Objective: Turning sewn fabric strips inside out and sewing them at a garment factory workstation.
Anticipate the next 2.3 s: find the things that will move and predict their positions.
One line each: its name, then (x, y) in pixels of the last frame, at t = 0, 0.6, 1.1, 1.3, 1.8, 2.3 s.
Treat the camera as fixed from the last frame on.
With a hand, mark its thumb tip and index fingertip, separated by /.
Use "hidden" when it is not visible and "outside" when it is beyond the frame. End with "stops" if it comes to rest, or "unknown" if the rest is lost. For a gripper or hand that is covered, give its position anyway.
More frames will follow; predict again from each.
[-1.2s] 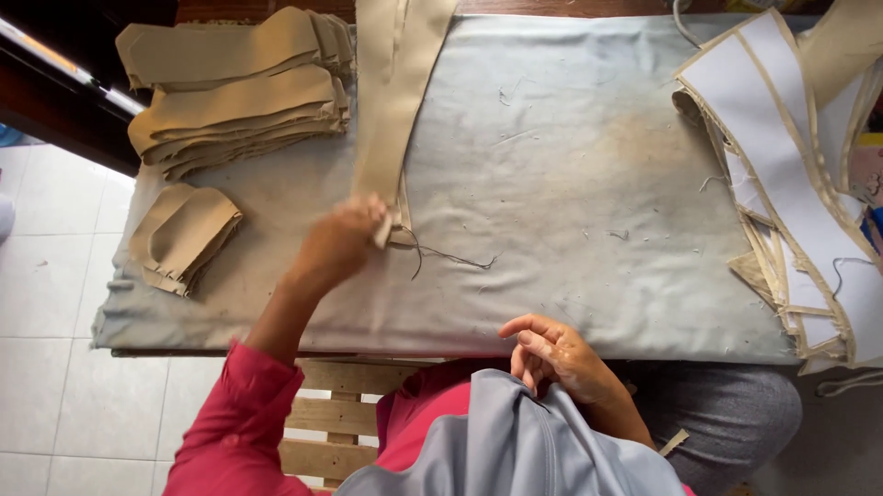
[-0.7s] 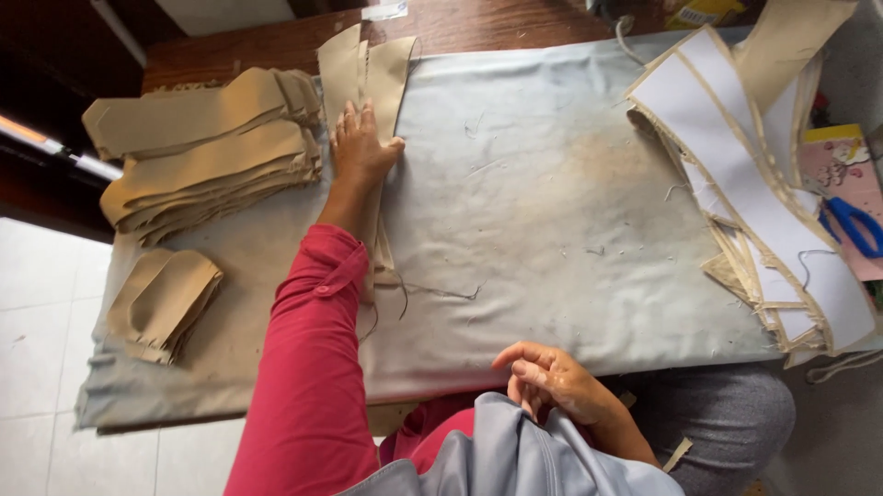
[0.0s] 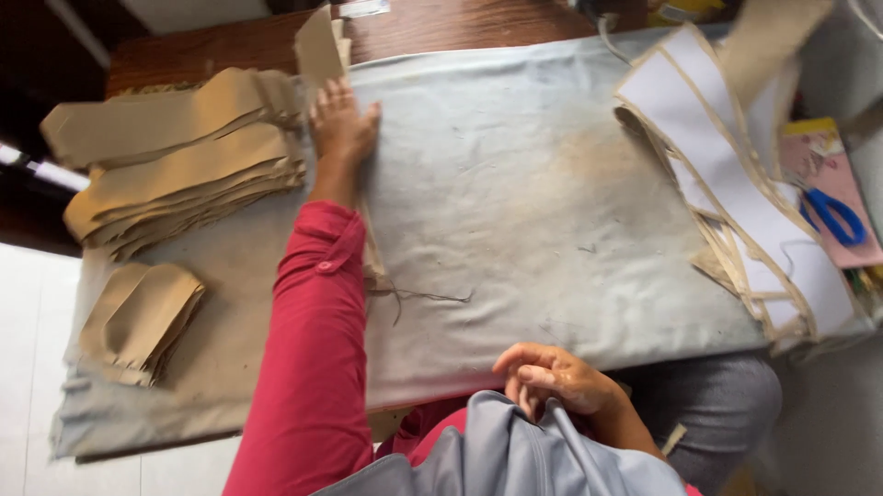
stack of long tan fabric strips: (345, 152) (354, 175) stops
left hand: (376, 103)/(340, 80) (603, 319)/(615, 277) (593, 299)/(611, 269) (593, 297)/(612, 270) (590, 291)/(604, 275) (597, 293)/(605, 280)
right hand: (517, 376)/(498, 375) (701, 313)/(693, 300) (866, 314)/(881, 318) (861, 298)/outside (796, 289)/(850, 297) (794, 282)/(832, 281)

